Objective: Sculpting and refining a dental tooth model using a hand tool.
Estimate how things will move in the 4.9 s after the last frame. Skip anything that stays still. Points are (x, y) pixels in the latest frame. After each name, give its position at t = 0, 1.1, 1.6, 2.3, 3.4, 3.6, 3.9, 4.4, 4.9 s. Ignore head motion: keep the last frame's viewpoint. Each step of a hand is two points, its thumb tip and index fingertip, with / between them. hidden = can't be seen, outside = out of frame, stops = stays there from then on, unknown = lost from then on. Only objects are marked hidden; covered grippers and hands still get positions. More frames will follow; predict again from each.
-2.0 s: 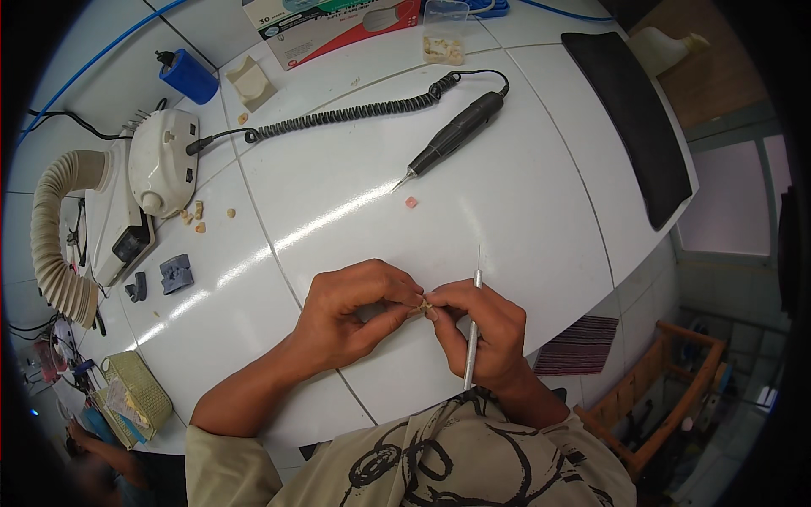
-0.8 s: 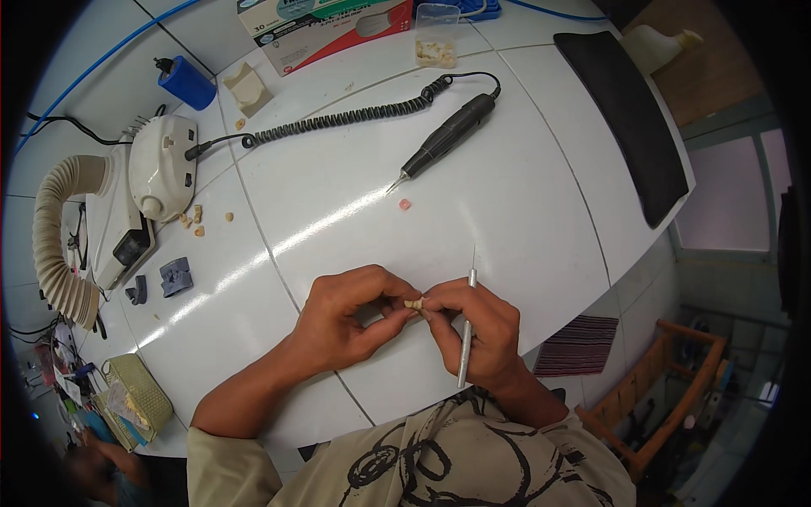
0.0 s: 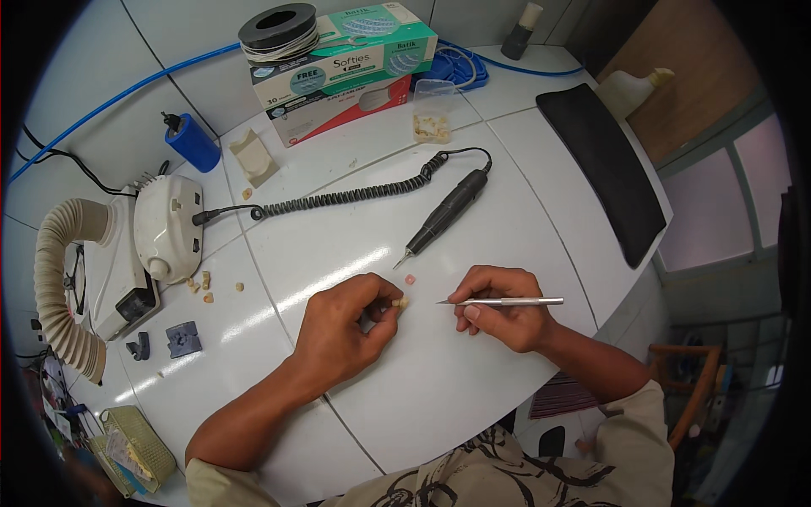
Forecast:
silver craft knife: (502, 302) (475, 304) (474, 303) (476, 300) (477, 303) (478, 301) (476, 303) stops
left hand: (393, 310)/(391, 298) (391, 325)/(398, 307) stops
right hand: (468, 310)/(454, 303) (434, 313)/(433, 305) stops

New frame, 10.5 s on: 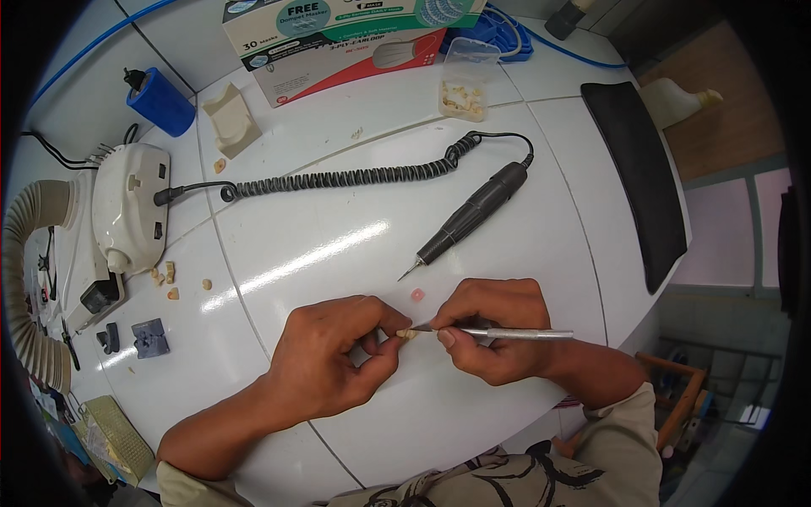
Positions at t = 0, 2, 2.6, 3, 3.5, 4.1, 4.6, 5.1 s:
silver craft knife: (494, 333) (496, 335) (498, 335) (500, 335) (495, 341) (509, 312) (480, 322) (477, 324)
small ivory tooth model: (407, 333) hidden (405, 333) (406, 333) (407, 333) (409, 331) (420, 329) (425, 335)
right hand: (442, 334)/(442, 328) (445, 334)/(447, 329) (451, 334)/(449, 332) (451, 332)/(451, 329) (445, 338)/(445, 334) (457, 312)/(457, 310) (437, 342)/(432, 318) (431, 339)/(431, 328)

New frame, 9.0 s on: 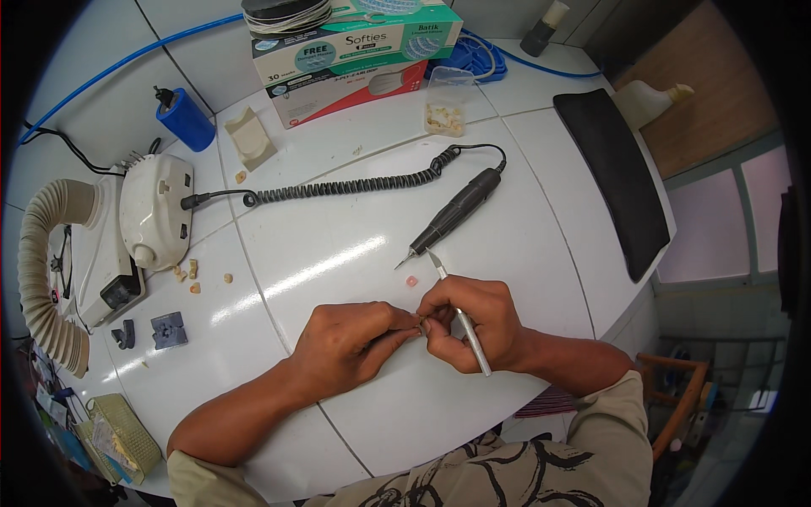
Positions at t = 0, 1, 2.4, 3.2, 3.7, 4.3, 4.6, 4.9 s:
small ivory tooth model: (421, 327) (417, 315) (413, 316) (414, 310) (421, 316) (414, 311) (414, 311) (412, 303)
left hand: (407, 337)/(402, 326) (404, 325)/(399, 314) (397, 321)/(396, 305) (399, 323)/(400, 307) (404, 329)/(406, 317) (404, 325)/(403, 310) (403, 324)/(402, 307) (405, 317)/(404, 301)
right hand: (430, 323)/(429, 315) (430, 321)/(425, 309) (418, 328)/(418, 312) (421, 315)/(419, 303) (428, 317)/(424, 308) (426, 316)/(420, 297) (427, 315)/(418, 297) (426, 309)/(417, 290)

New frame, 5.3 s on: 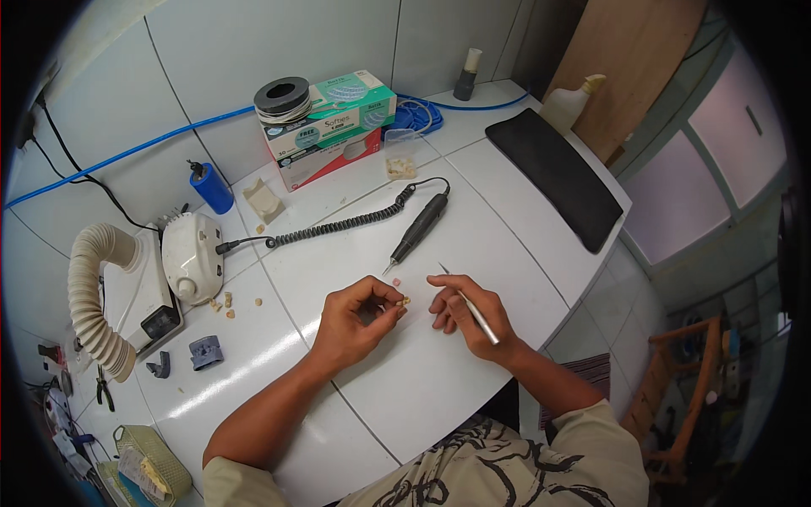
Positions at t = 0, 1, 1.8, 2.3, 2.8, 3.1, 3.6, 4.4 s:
silver craft knife: (470, 304) (501, 377) (473, 377) stops
small ivory tooth model: (403, 302) (425, 350) (426, 343) (427, 344) (427, 343) (427, 343) (427, 343) (422, 358)
left hand: (399, 313)/(396, 304) (414, 355)/(411, 354) (419, 348)/(412, 347) (420, 347)/(409, 349) (421, 346)/(409, 347) (420, 346)/(409, 347) (420, 346)/(410, 347) (420, 357)/(430, 349)
right hand: (453, 295)/(431, 286) (465, 367)/(465, 357) (443, 364)/(450, 359) (446, 366)/(453, 360) (445, 363)/(452, 360) (446, 363)/(452, 359) (446, 363)/(453, 361) (446, 370)/(448, 362)

